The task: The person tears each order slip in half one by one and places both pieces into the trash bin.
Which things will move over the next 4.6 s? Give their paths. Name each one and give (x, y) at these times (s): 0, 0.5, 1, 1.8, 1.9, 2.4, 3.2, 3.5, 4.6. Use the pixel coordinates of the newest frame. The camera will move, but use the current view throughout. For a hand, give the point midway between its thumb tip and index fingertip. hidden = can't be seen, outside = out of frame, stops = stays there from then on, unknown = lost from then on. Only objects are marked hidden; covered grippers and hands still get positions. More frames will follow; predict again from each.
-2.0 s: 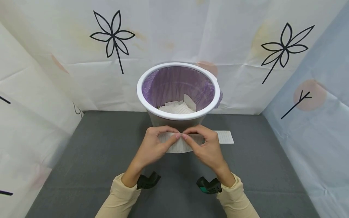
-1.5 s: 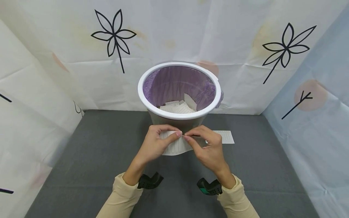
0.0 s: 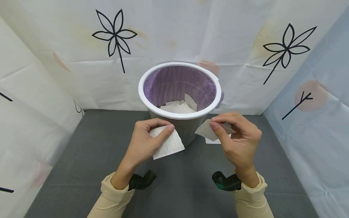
white lined order slip: (167, 142) (162, 95) (171, 68) hidden hidden hidden hidden hidden hidden
torn half of order slip: (210, 130) (208, 88) (194, 59) hidden hidden hidden hidden hidden hidden
left hand: (172, 129) (166, 77) (175, 50) (179, 56) (180, 57) (199, 73) (240, 109) (243, 122) (223, 140)
right hand: (213, 121) (211, 73) (190, 40) (188, 54) (190, 56) (211, 66) (238, 91) (237, 104) (226, 136)

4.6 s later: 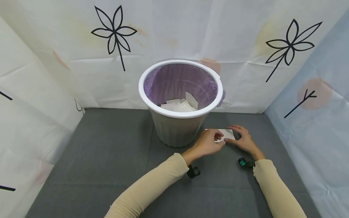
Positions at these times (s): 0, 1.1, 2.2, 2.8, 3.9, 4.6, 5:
white lined order slip: (224, 135) (224, 135) (220, 133) (218, 135) (219, 137) (221, 134) (216, 135)
left hand: (224, 139) (217, 133) (215, 136) (216, 137) (216, 137) (218, 137) (214, 139)
right hand: (227, 134) (226, 135) (226, 135) (227, 139) (230, 137) (233, 138) (232, 140)

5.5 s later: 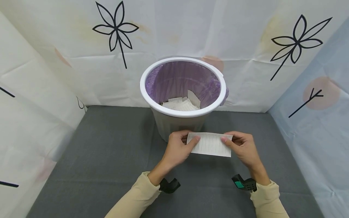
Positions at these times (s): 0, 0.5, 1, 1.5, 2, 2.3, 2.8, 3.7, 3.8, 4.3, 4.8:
white lined order slip: (210, 144) (194, 139) (184, 137) (183, 138) (182, 141) (183, 142) (186, 143) (184, 144) (184, 144) (182, 141) (178, 139)
left hand: (199, 138) (182, 134) (172, 131) (174, 130) (179, 132) (181, 133) (184, 134) (184, 134) (184, 134) (181, 130) (177, 128)
right hand: (222, 139) (207, 134) (197, 132) (196, 133) (196, 135) (194, 136) (189, 134) (186, 135) (186, 136) (188, 132) (192, 130)

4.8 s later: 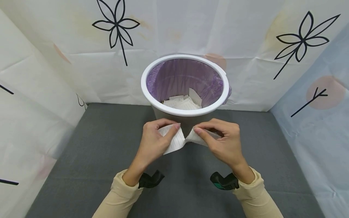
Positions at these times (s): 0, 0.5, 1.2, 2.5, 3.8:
white lined order slip: (180, 139) (166, 136) (133, 100) (172, 54) hidden
torn half of order slip: hidden (206, 136) (230, 102) (201, 59) hidden
left hand: (179, 127) (171, 124) (139, 82) (176, 38) (182, 49)
right hand: (194, 130) (204, 126) (228, 84) (198, 44) (196, 51)

